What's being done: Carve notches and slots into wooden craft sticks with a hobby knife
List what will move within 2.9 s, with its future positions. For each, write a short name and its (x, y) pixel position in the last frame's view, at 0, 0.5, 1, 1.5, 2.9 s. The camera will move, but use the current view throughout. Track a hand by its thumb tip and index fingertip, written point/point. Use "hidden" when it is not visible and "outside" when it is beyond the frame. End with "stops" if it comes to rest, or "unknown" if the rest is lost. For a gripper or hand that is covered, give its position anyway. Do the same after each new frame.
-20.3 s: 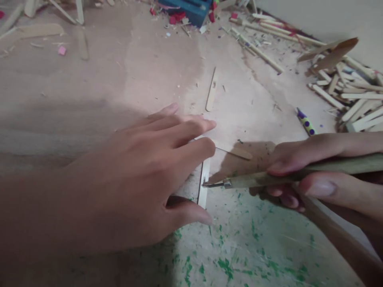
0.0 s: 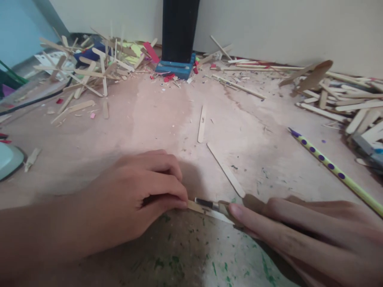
hobby knife with pale green handle: hidden (232, 212) (230, 212) (230, 212) (218, 208)
notched wooden craft stick: (208, 212) (209, 212) (205, 212) (204, 210) (197, 208)
left hand: (182, 188)/(184, 208) (181, 187)/(182, 207) (161, 226)/(176, 200) (156, 224)/(175, 205) (158, 256)/(181, 240)

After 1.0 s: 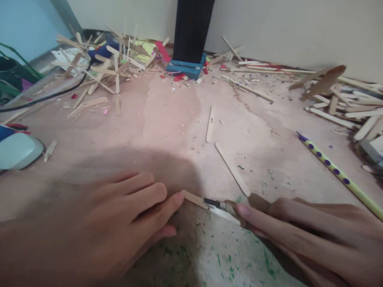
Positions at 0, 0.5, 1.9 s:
hobby knife with pale green handle: (236, 210) (236, 210) (224, 206)
notched wooden craft stick: (212, 209) (211, 206) (204, 204)
left hand: (170, 219)/(184, 195) (166, 216)/(183, 200) (168, 245)/(188, 233)
right hand: (283, 231)/(239, 205) (243, 253)/(220, 214) (257, 224)/(222, 202)

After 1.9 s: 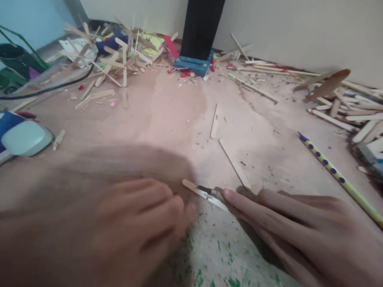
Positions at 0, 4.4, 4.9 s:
notched wooden craft stick: (207, 196) (216, 194) (214, 194)
left hand: (174, 230)/(191, 222) (192, 172)/(196, 187) (190, 172)/(192, 192)

